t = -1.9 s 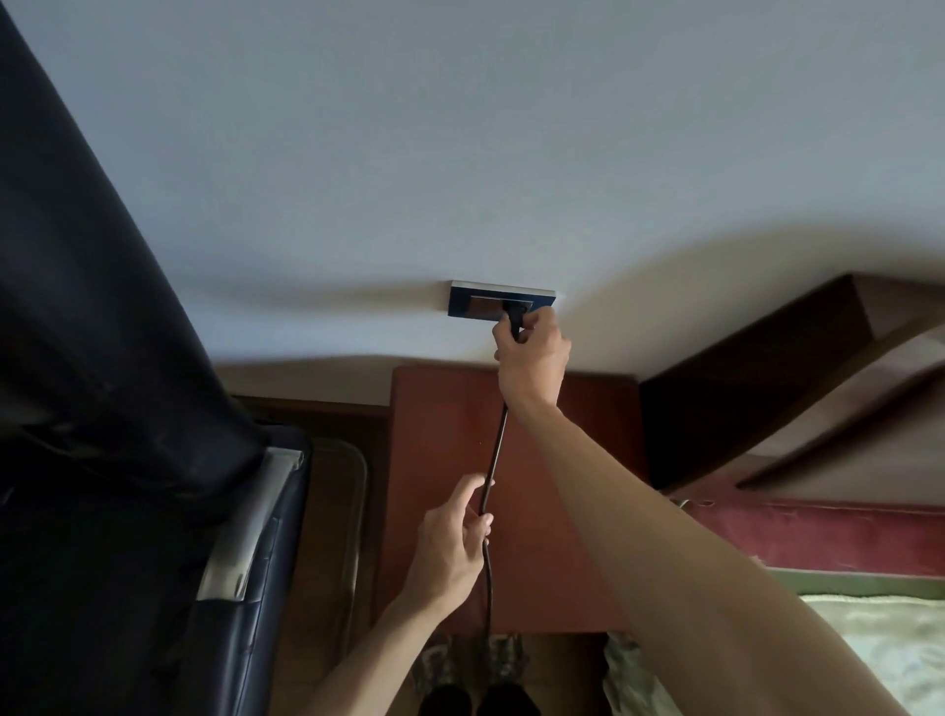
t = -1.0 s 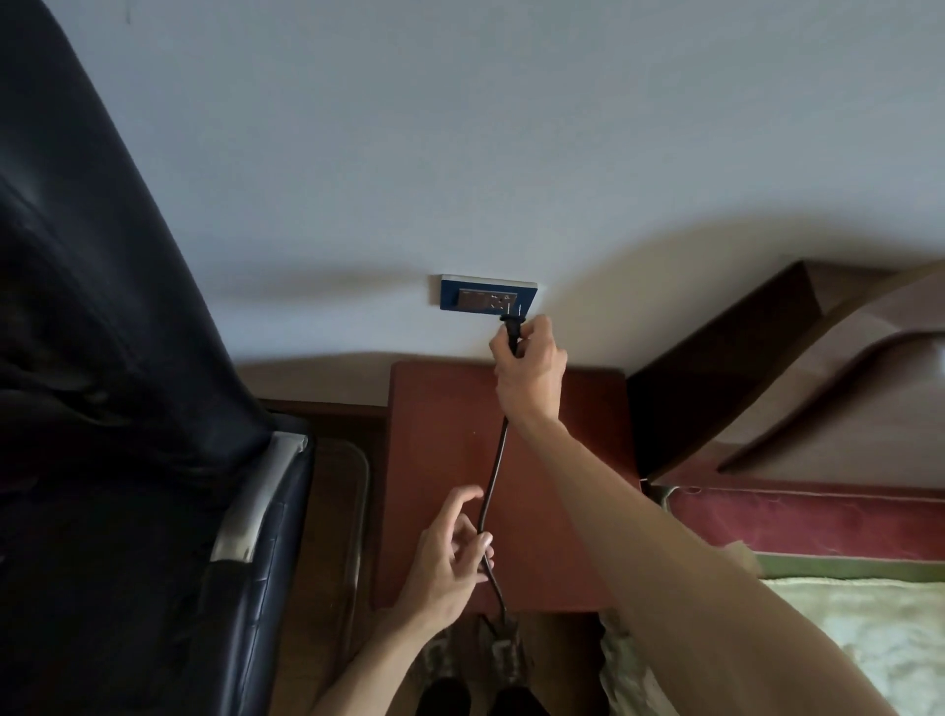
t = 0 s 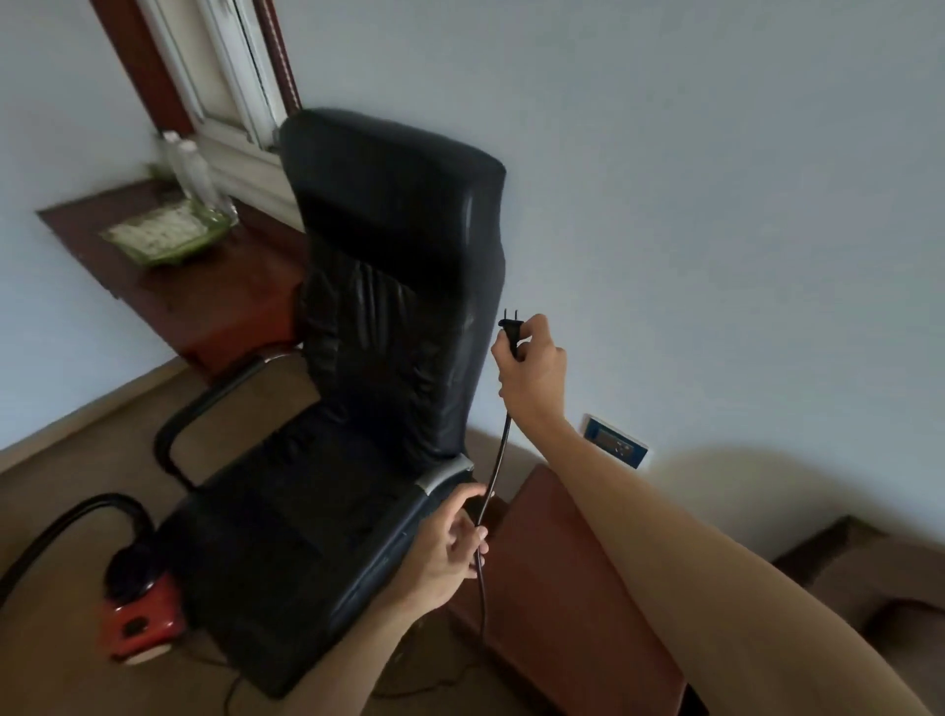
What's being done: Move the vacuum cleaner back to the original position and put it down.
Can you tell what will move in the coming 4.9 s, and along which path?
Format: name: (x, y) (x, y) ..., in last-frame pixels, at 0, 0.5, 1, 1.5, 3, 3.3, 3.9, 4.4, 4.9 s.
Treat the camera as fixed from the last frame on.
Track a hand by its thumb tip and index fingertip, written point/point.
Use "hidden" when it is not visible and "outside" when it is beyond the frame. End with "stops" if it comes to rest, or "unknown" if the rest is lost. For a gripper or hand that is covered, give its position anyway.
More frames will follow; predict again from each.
black power plug with cord: (511, 331) (193, 348) outside outside outside outside (64, 492) (108, 524) (122, 532)
left hand: (488, 531)/(495, 495) (240, 614)/(240, 562) outside outside outside outside (37, 597)/(41, 575) (86, 620)/(91, 603) (105, 625)/(106, 609)
right hand: (502, 333)/(514, 345) (180, 358)/(190, 377) outside outside outside outside (63, 495)/(54, 496) (102, 526)/(111, 528) (119, 533)/(124, 533)

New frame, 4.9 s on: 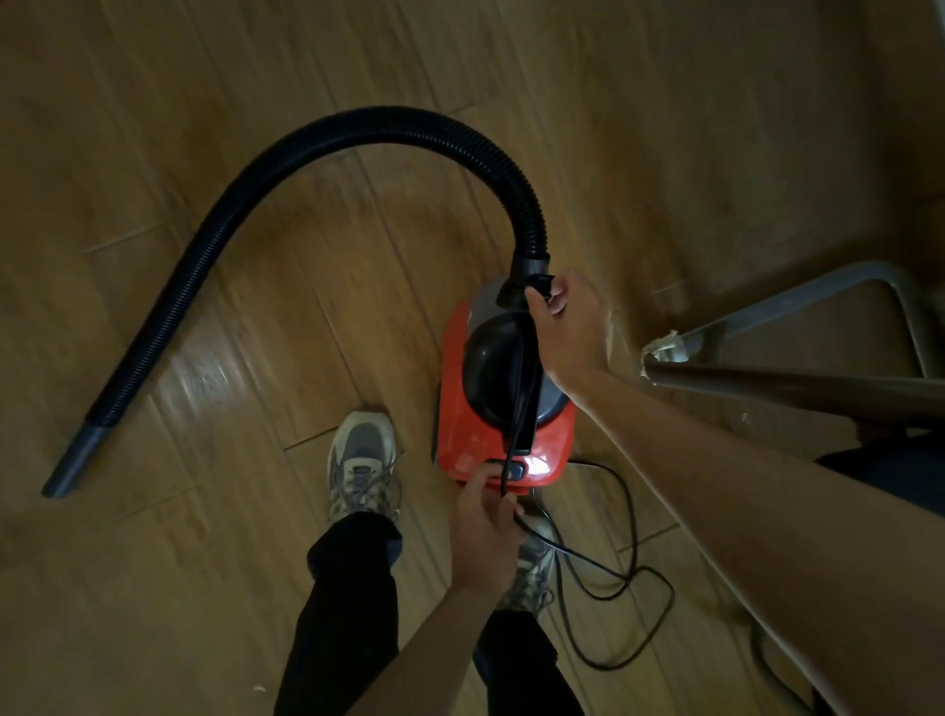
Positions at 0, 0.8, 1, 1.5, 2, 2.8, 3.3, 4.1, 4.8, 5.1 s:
black power plug with cord: (539, 288) (532, 293) (535, 294) (535, 293) (545, 302) (482, 223) hidden hidden hidden hidden
red vacuum cleaner with black hose: (505, 387) (505, 387) (505, 387) (508, 389) (513, 390) (467, 374) outside hidden hidden hidden
left hand: (507, 493)/(521, 475) (516, 482)/(508, 473) (484, 481)/(476, 466) (332, 322)/(302, 297) (236, 249)/(198, 205) (73, 218)/(62, 186) unknown
right hand: (533, 287)/(546, 296) (526, 297)/(539, 299) (522, 302)/(540, 303) (496, 387)/(542, 364) (518, 378)/(552, 359) (480, 300)/(516, 280) unknown

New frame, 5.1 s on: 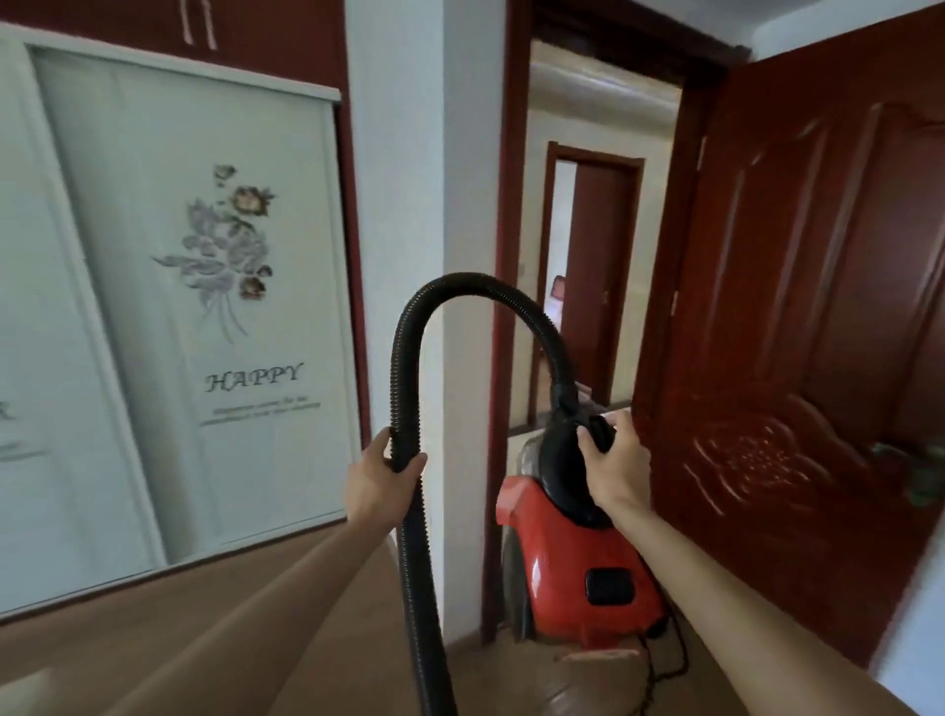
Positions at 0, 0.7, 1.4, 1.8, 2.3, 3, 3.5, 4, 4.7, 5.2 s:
black power plug with cord: (580, 416) (212, 379) (60, 352) (12, 334) outside outside outside outside outside outside
red vacuum cleaner with black hose: (576, 539) (222, 476) (96, 429) (48, 398) outside outside outside outside outside outside
left hand: (422, 453)/(403, 433) (26, 456)/outside outside outside outside outside outside outside outside outside
right hand: (584, 425)/(596, 428) (214, 380)/(231, 379) (68, 360)/(81, 357) (18, 340)/(31, 337) outside outside outside outside outside outside

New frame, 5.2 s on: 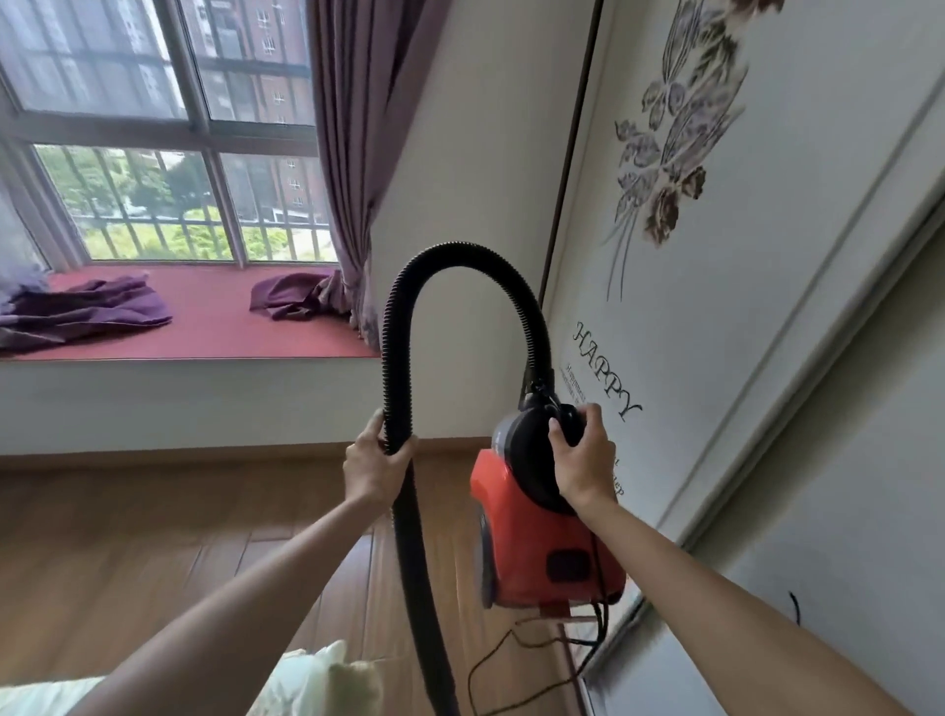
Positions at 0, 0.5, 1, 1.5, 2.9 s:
black power plug with cord: (552, 403) (547, 369) (530, 400) (503, 433) (499, 457)
red vacuum cleaner with black hose: (543, 509) (546, 435) (530, 445) (500, 464) (491, 483)
left hand: (413, 435)/(394, 406) (453, 381)/(441, 366) (461, 413)/(457, 404) (451, 448)/(447, 441) (448, 475)/(442, 469)
right hand: (556, 416)/(571, 419) (548, 379)/(558, 381) (531, 407)/(538, 407) (504, 440)/(510, 439) (498, 467)/(505, 466)

